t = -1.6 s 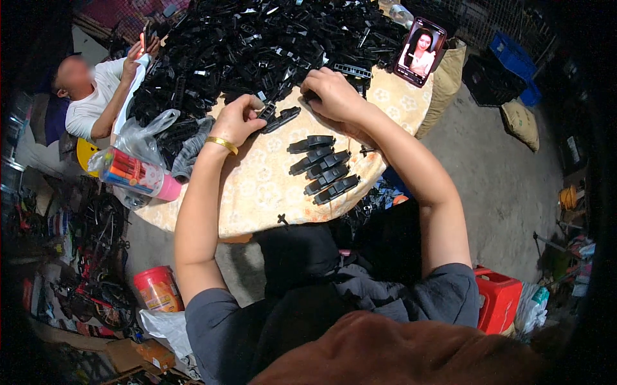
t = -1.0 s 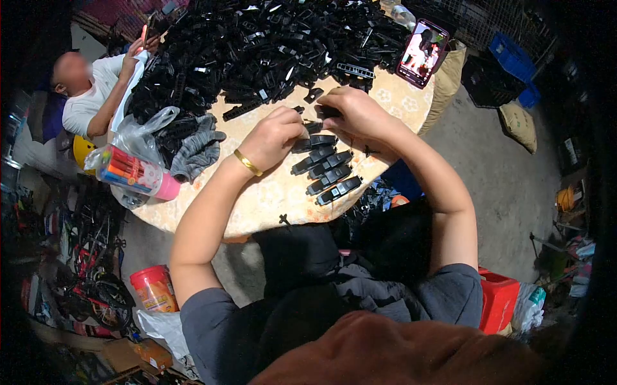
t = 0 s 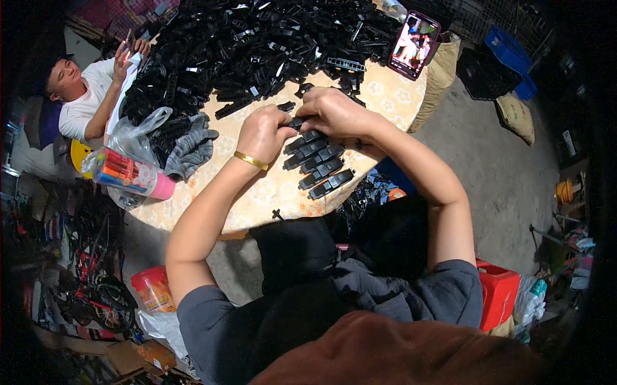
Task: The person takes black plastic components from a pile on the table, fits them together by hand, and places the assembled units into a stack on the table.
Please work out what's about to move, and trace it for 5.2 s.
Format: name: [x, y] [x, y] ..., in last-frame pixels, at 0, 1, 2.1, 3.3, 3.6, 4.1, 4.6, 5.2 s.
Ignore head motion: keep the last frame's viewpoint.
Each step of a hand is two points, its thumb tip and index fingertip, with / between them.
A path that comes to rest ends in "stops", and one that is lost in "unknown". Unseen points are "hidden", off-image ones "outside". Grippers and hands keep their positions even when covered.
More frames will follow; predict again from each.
black plastic buckle base: [295, 123] [305, 151] stops
black plastic buckle base: hidden [286, 118] [290, 122] [315, 157] stops
black plastic buckle base: hidden hidden hidden [286, 112] [277, 124] [286, 118] [292, 122] [315, 144]
small black plastic cap: [304, 90] [304, 90] [304, 90] [304, 96] [312, 110] [302, 111] hidden hidden
left hand: [294, 133]/[286, 126] [278, 119]/[285, 104] [289, 133]/[280, 123] [287, 125]/[287, 106] [274, 113]/[278, 100] [279, 125]/[274, 114] [288, 132]/[282, 123] [296, 128]/[292, 114]
right hand: [306, 131]/[298, 116] [297, 102]/[286, 96] [302, 127]/[298, 114] [300, 97]/[299, 89] [312, 117]/[305, 105] [310, 116]/[303, 104] [303, 121]/[301, 112] [305, 113]/[303, 104]

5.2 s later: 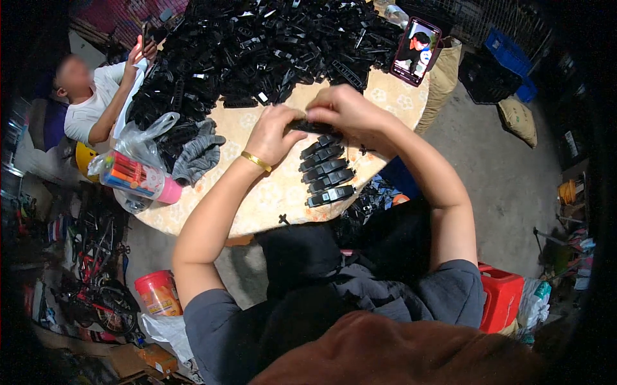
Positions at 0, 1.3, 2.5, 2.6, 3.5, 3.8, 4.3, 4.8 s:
black plastic buckle base: [310, 126] [307, 126] [312, 143] [312, 143] [312, 143] [312, 143] hidden hidden
black plastic buckle base: hidden hidden [298, 117] [301, 118] [307, 131] [311, 133] [330, 149] [323, 153]
left hand: [304, 133]/[300, 119] [305, 135]/[298, 127] [290, 129]/[285, 122] [293, 132]/[292, 122] [294, 138]/[291, 129] [298, 139]/[295, 129] [314, 153]/[310, 140] [307, 121]/[313, 96]
right hand: [313, 119]/[311, 110] [334, 125]/[325, 112] [325, 110]/[317, 100] [326, 113]/[318, 104] [335, 134]/[330, 126] [334, 134]/[328, 123] [316, 134]/[312, 122] [322, 132]/[317, 128]

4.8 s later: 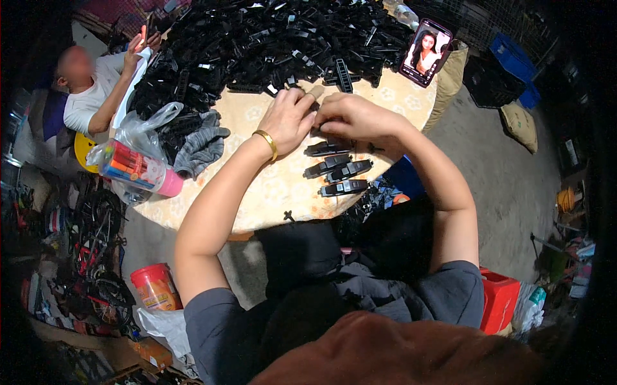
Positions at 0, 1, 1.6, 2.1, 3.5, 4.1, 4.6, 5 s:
black plastic buckle base: [311, 100] [316, 114] [318, 129] [311, 148] [332, 165] stops
black plastic buckle base: hidden hidden hidden hidden [312, 130] [311, 131] [332, 152] [332, 152]
black plastic buckle base: hidden hidden hidden hidden hidden hidden [318, 86] [311, 115]
small black plastic cap: hidden hidden [317, 107] [317, 107] [326, 119] hidden hidden hidden
left hand: [311, 117]/[318, 92] [300, 121]/[299, 111] [304, 135]/[303, 124] [305, 132]/[302, 125] [307, 139]/[303, 122] [305, 141]/[301, 129] [308, 121]/[311, 100] [309, 122]/[309, 107]
right hand: [327, 129]/[321, 125] [330, 110]/[333, 97] [341, 130]/[336, 116] [324, 140]/[322, 129] [334, 127]/[331, 116] [323, 136]/[320, 124] [328, 95]/[326, 80] [352, 53]/[358, 52]

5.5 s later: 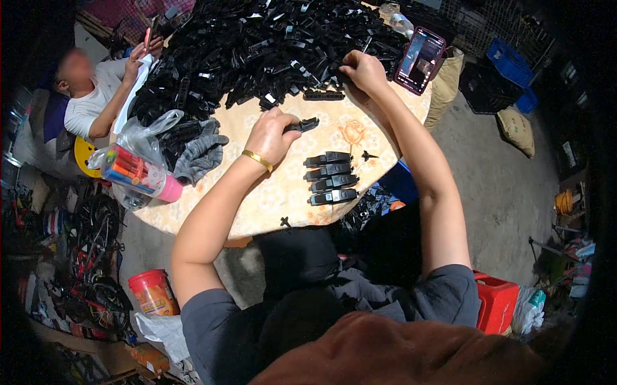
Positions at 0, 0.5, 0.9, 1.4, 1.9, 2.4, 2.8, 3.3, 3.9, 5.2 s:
black plastic buckle base: [303, 125] [305, 126] [303, 126] [307, 127] [323, 148] [317, 152] [317, 152] hidden hidden hidden
black slotted plastic strip: [323, 95] [323, 95] [323, 95] [323, 95] [317, 95] [309, 127] [296, 128] [281, 128] [300, 130] [332, 165]
left hand: [298, 133]/[295, 121] [297, 135]/[292, 122] [299, 137]/[292, 126] [298, 136]/[291, 127] [308, 154]/[307, 143] [304, 136]/[297, 125] [293, 123]/[294, 115] [281, 136]/[284, 121] [292, 139]/[288, 129] [312, 138]/[310, 117]
right hand: [340, 70]/[344, 61] [323, 124]/[315, 111] [314, 129]/[309, 118] [322, 129]/[318, 116] [324, 100]/[325, 91] [327, 90]/[326, 79] [337, 96]/[337, 90] [304, 124]/[296, 110] [322, 128]/[313, 113] [327, 118]/[329, 107]

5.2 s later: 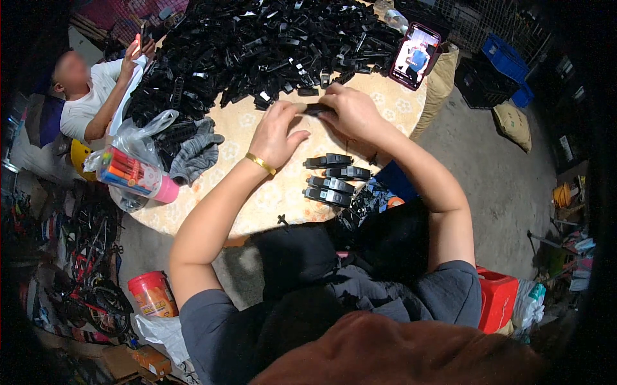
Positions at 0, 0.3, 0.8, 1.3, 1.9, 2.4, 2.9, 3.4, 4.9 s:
black plastic buckle base: [314, 110] [310, 118] [290, 126] [294, 130] [306, 134] [320, 152] [314, 170] stops
black plastic buckle base: hidden hidden hidden hidden hidden hidden [299, 125] [305, 128] [319, 140]
left hand: [308, 136]/[306, 114] [302, 128]/[302, 113] [283, 120]/[281, 119] [287, 133]/[291, 121] [293, 142]/[289, 131] [302, 156]/[300, 146] [298, 134]/[299, 115] [296, 137]/[291, 127] [302, 146]/[300, 136]
right hand: [323, 115]/[324, 105] [315, 85]/[317, 82] [337, 97]/[329, 90] [317, 115]/[313, 102] [326, 135]/[322, 122] [318, 123]/[318, 109] [308, 118]/[307, 113] [332, 96]/[322, 93] [309, 132]/[309, 121]

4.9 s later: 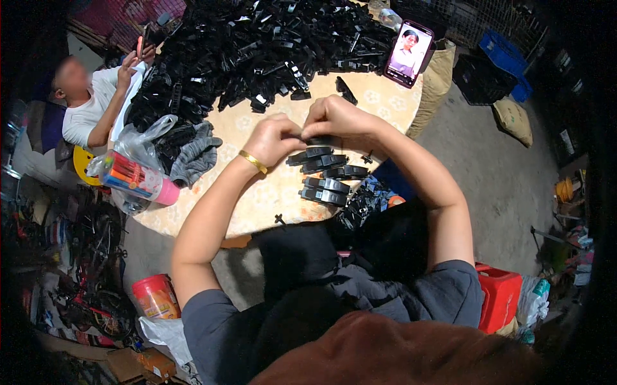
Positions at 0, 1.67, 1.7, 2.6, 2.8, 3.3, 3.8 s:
black plastic buckle base: [316, 140] [317, 155] stops
black plastic buckle base: hidden [301, 122] [301, 123] [317, 141] [312, 144] stops
black plastic buckle base: [346, 90] [346, 90] [346, 90] [311, 105] [289, 122] [299, 123] [294, 124]
left hand: [300, 146]/[298, 136] [291, 131]/[285, 124] [291, 131]/[285, 125] [305, 148]/[300, 138] [300, 134]/[291, 119] [295, 132]/[289, 121] [295, 133]/[288, 124]
right hand: [307, 132]/[306, 122] [324, 121]/[318, 109] [325, 122]/[319, 109] [326, 115]/[324, 104] [305, 122]/[301, 117] [312, 84]/[312, 76] [313, 124]/[309, 112]

